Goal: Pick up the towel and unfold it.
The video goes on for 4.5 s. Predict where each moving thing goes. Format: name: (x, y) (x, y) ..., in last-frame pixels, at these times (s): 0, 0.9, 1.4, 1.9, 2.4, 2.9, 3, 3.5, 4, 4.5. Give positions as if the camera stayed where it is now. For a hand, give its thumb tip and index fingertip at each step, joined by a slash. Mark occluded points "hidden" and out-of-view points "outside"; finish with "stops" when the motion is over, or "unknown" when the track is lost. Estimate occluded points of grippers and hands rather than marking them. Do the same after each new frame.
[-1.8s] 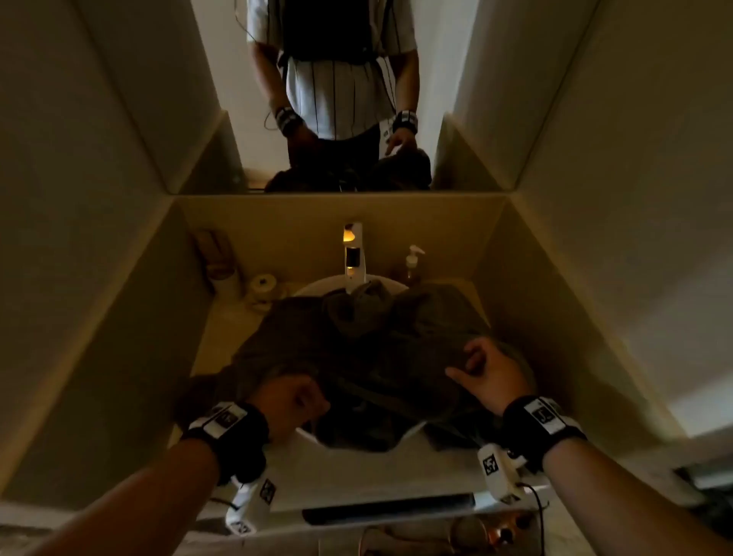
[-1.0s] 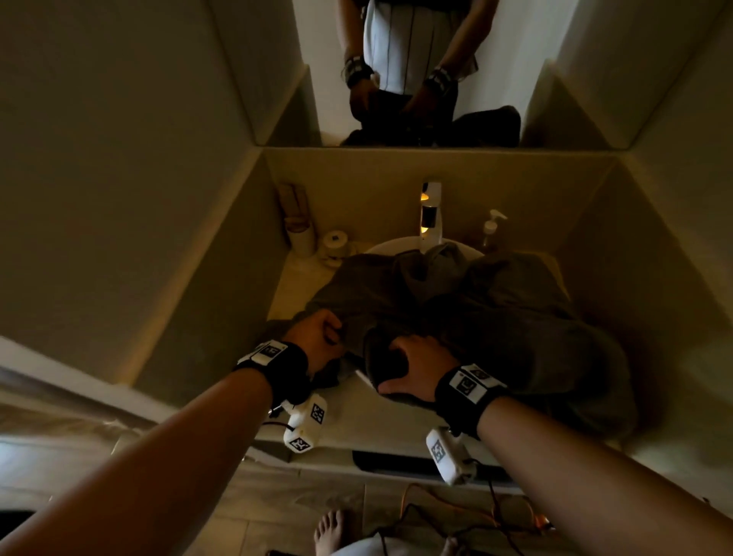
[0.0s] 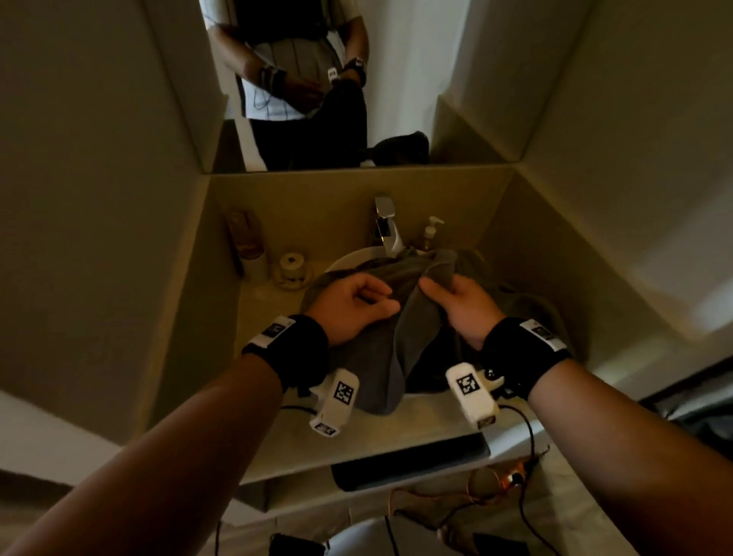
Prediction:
dark grey towel: (412, 332) (465, 310) (503, 315) (527, 337) (511, 293) (521, 271) (511, 262) (485, 274) (485, 318) (503, 333)
left hand: (394, 306)/(389, 295) (449, 343)/(436, 332) (511, 345)/(492, 328) (540, 280)/(532, 275) (435, 312)/(372, 268) (411, 229)/(403, 228) (402, 188)/(394, 190) (345, 268)/(342, 251) (334, 305)/(338, 309) (374, 300)/(400, 301)
right hand: (418, 277)/(413, 282) (519, 258)/(509, 256) (547, 273)/(537, 271) (544, 310)/(503, 292) (591, 178)/(562, 175) (713, 100)/(708, 101) (704, 117)/(698, 116) (684, 102)/(682, 117) (596, 179)/(592, 214) (561, 228)/(564, 245)

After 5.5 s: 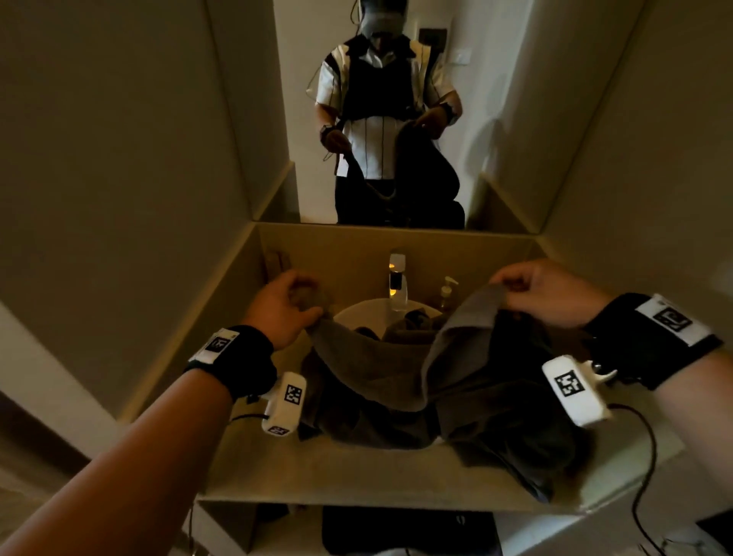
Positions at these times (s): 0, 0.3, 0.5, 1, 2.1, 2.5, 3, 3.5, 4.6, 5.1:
dark grey towel: (441, 373) (408, 355) (386, 355) (380, 348) (447, 286) (442, 227) (451, 129) (465, 143) (459, 36) (438, 206)
left hand: (321, 307)/(318, 273) (331, 315)/(340, 284) (328, 317)/(327, 305) (350, 295)/(357, 285) (404, 290)/(408, 291) (326, 132)/(336, 142) outside (331, 30)/(343, 46) outside (359, 98)/(344, 92)
right hand: (483, 296)/(479, 298) (418, 273)/(414, 286) (398, 282)/(392, 292) (377, 280)/(367, 267) (427, 101)/(418, 112) (511, 37)/(500, 57) outside outside outside (572, 78)/(557, 86)

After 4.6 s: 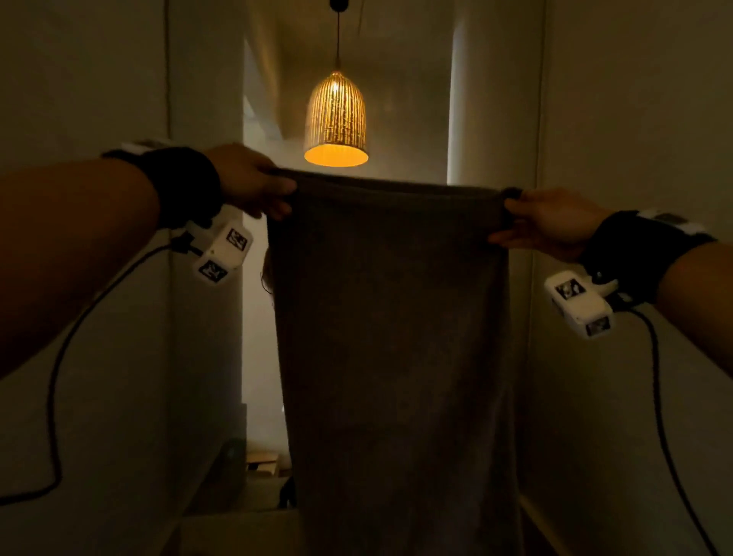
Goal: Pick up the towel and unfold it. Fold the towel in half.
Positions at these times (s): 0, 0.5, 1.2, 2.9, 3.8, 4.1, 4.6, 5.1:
dark grey towel: (395, 367) outside outside (405, 499) outside outside outside outside
left hand: (295, 190)/(286, 196) (299, 463)/(289, 419) (294, 383)/(297, 390) (295, 272)/(300, 265) outside (270, 494)/(285, 494) (197, 467)/(206, 459) (184, 466)/(191, 457)
right hand: (504, 215)/(490, 212) (504, 410)/(493, 411) (499, 382)/(488, 395) (522, 302)/(518, 312) outside outside outside outside

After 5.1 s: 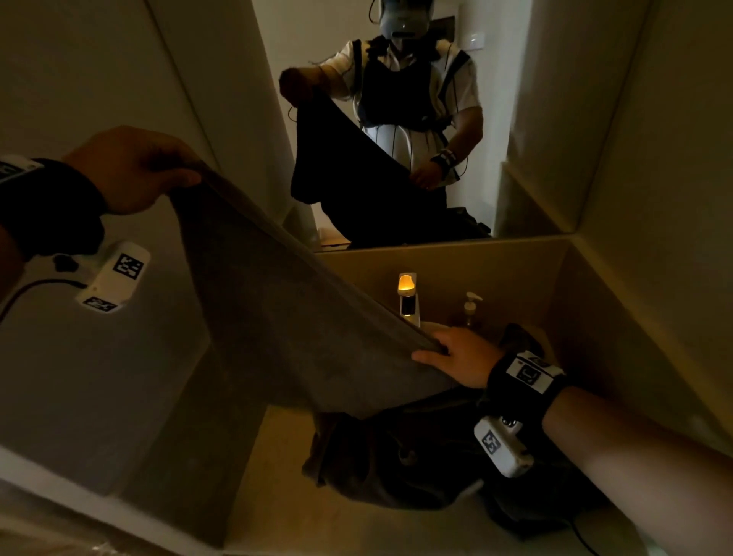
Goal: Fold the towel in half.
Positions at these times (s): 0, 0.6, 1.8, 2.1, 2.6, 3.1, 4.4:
dark grey towel: (326, 332) (348, 326) (391, 384) (387, 356) (392, 314) (377, 366) (381, 372)
left hand: (197, 177)/(205, 173) (184, 165)/(187, 161) (355, 316)/(338, 315) (311, 267)/(300, 268) (268, 198)/(250, 191) (283, 262)/(267, 257) (273, 273)/(269, 269)
right hand: (412, 355)/(409, 345) (459, 325)/(455, 319) (441, 367)/(438, 344) (464, 364)/(466, 329) (482, 348)/(493, 304) (493, 436)/(510, 419) (520, 390)/(495, 350)

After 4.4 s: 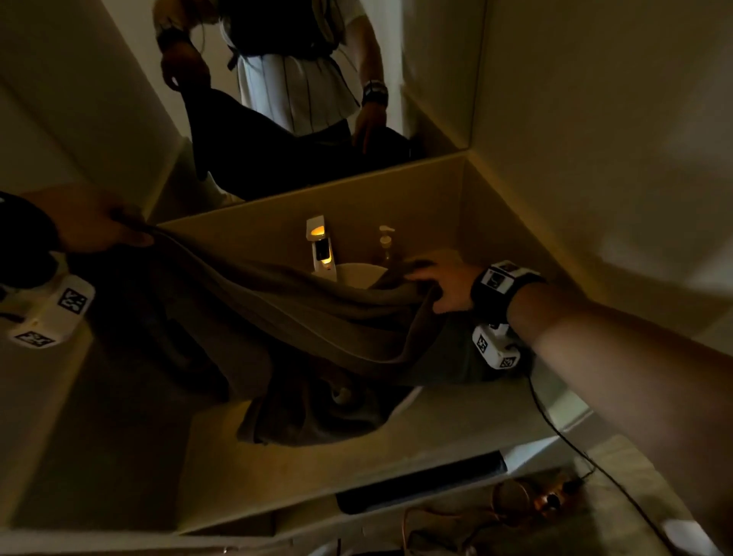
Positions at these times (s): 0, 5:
dark grey towel: (298, 321) (276, 279)
left hand: (148, 240)/(142, 236) (10, 276)/(7, 276)
right hand: (433, 307)/(408, 275) (466, 166)/(471, 162)

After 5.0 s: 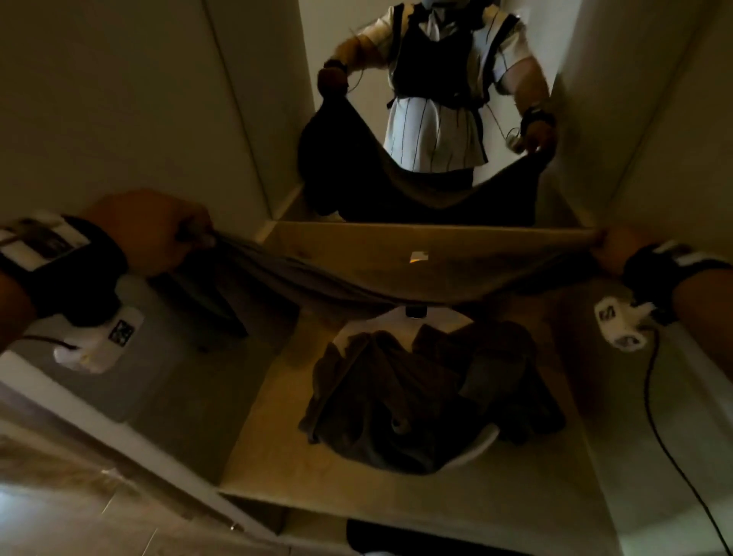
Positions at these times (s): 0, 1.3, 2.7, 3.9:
dark grey towel: (384, 300) (351, 461) (501, 409) outside
left hand: (213, 240)/(209, 240) (363, 422)/(370, 357) (378, 328)/(375, 301) outside
right hand: (594, 247)/(600, 244) (366, 394)/(370, 358) outside outside

